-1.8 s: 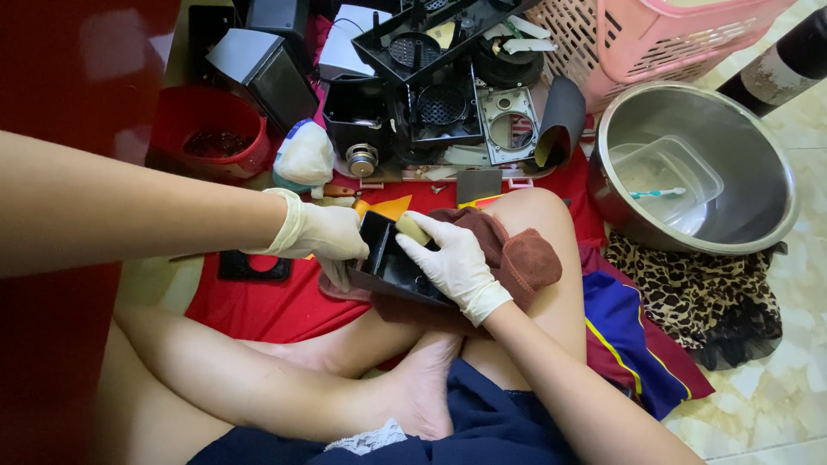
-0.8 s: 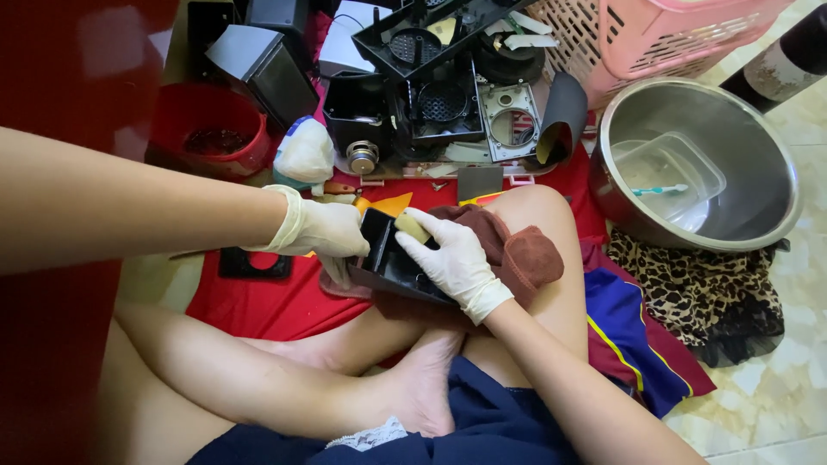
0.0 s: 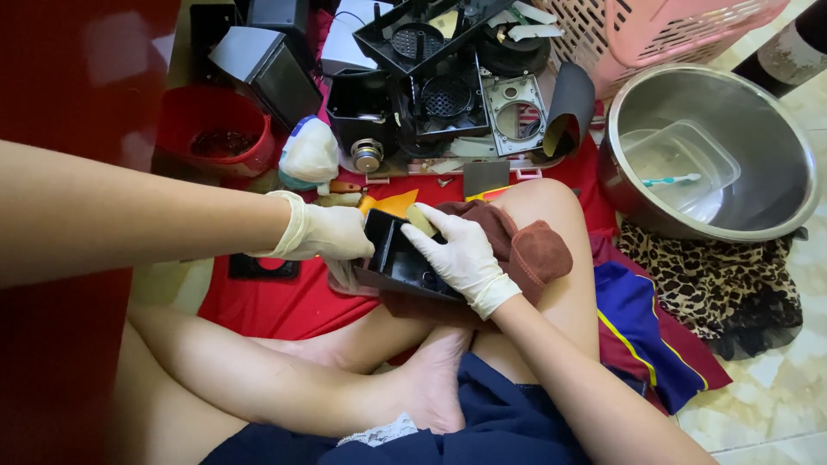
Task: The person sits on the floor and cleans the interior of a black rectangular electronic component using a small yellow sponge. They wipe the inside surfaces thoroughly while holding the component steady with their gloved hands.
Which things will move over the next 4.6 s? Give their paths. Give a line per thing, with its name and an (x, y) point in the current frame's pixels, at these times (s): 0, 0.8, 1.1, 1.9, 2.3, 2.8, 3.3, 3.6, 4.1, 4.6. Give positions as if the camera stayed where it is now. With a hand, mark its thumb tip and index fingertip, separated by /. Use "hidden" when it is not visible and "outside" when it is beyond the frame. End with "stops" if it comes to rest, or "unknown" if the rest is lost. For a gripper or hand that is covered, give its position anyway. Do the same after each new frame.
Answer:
black rectangular speaker housing: (402, 261) (402, 260) (407, 258) (431, 257) (443, 256) (445, 267) (440, 251) (427, 249) (433, 248) (434, 240)
small yellow sponge: (420, 221) (417, 228) (421, 228) (427, 210) (416, 199) (395, 200) (419, 210) (412, 217) (424, 215) (421, 239)
left hand: (376, 258)/(355, 249) (373, 256)/(355, 247) (377, 259)/(358, 250) (397, 224)/(398, 216) (411, 227)/(410, 223) (413, 234)/(414, 220) (406, 234)/(409, 222) (397, 248)/(388, 211) (432, 255)/(414, 193) (448, 286)/(413, 201)
right hand: (405, 237)/(413, 207) (408, 243)/(407, 209) (409, 244)/(411, 211) (409, 226)/(417, 196) (414, 208)/(409, 190) (392, 210)/(386, 177) (420, 217)/(415, 193) (407, 227)/(407, 198) (418, 225)/(431, 209) (410, 244)/(431, 233)

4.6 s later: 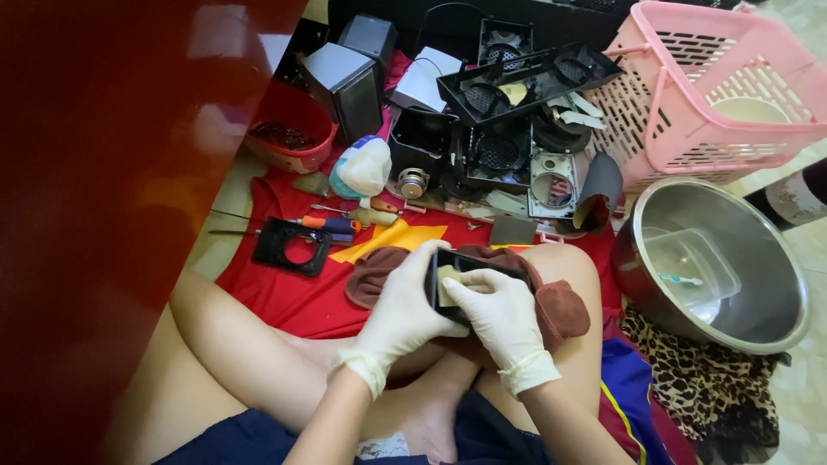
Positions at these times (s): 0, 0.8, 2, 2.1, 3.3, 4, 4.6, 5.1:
black rectangular speaker housing: (468, 287) (368, 280) (366, 288) stops
small yellow sponge: (450, 284) (368, 270) (365, 278) (367, 280) (366, 271) (368, 275) (370, 276) (370, 269)
left hand: (472, 333)/(455, 247) (403, 311)/(360, 243) (402, 311)/(358, 241) (403, 313)/(361, 240) stops
right hand: (441, 286)/(458, 281) (361, 275)/(374, 270) (361, 283)/(370, 285) (369, 286)/(374, 285) (345, 270)/(366, 280) (343, 267)/(366, 275) (345, 274)/(367, 283) (341, 268)/(365, 277)

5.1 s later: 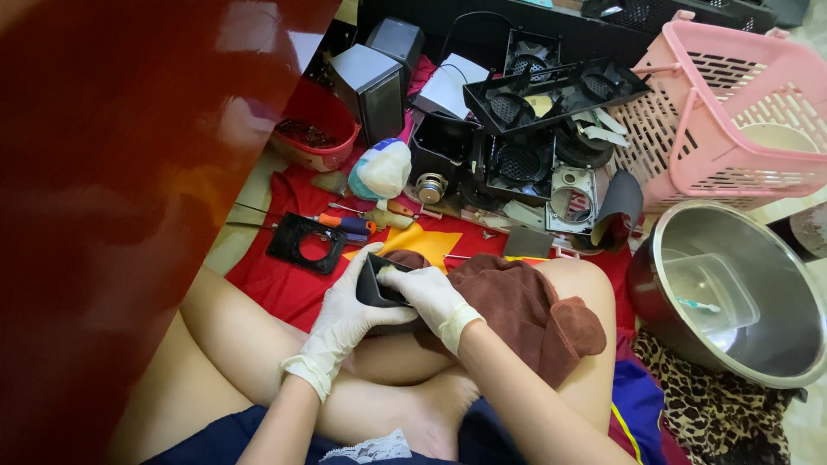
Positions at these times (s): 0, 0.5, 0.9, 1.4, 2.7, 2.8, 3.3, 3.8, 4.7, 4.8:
right hand: (359, 269)/(380, 280) (371, 283)/(385, 284) (369, 276)/(386, 281) (368, 279)/(385, 283) (361, 268)/(386, 275) (369, 265)/(393, 272) (371, 287)/(387, 284) stops

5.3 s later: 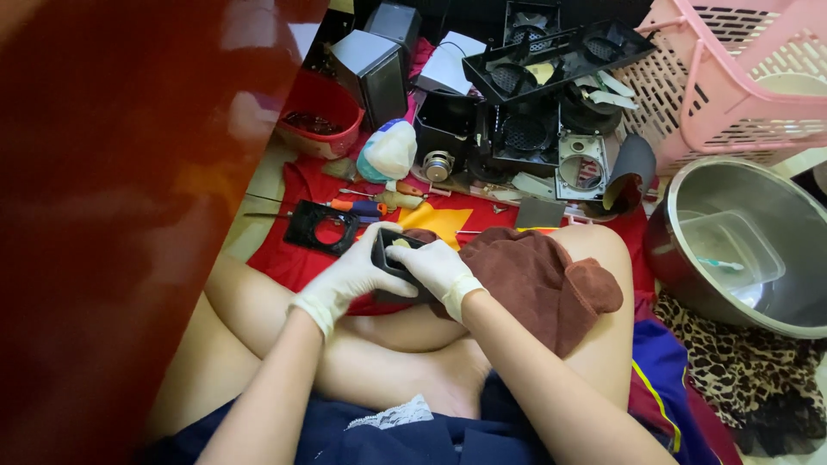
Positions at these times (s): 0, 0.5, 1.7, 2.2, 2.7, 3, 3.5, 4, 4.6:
black rectangular speaker housing: (402, 266) (415, 245) (412, 255) (411, 254) (409, 255) (411, 257) (411, 260) (409, 258) (403, 259)
left hand: (417, 295)/(403, 229) (413, 284)/(402, 210) (406, 288)/(392, 222) (414, 291)/(398, 228) (417, 293)/(398, 228) (414, 293)/(397, 228) (421, 298)/(400, 234) (420, 295)/(398, 235) (418, 293)/(394, 232)
right hand: (377, 249)/(397, 253) (381, 248)/(395, 252) (392, 262)/(397, 252) (398, 255)/(402, 242) (397, 252)/(404, 243) (390, 263)/(399, 253) (400, 255)/(406, 248) (399, 257)/(405, 245) (395, 265)/(404, 249)

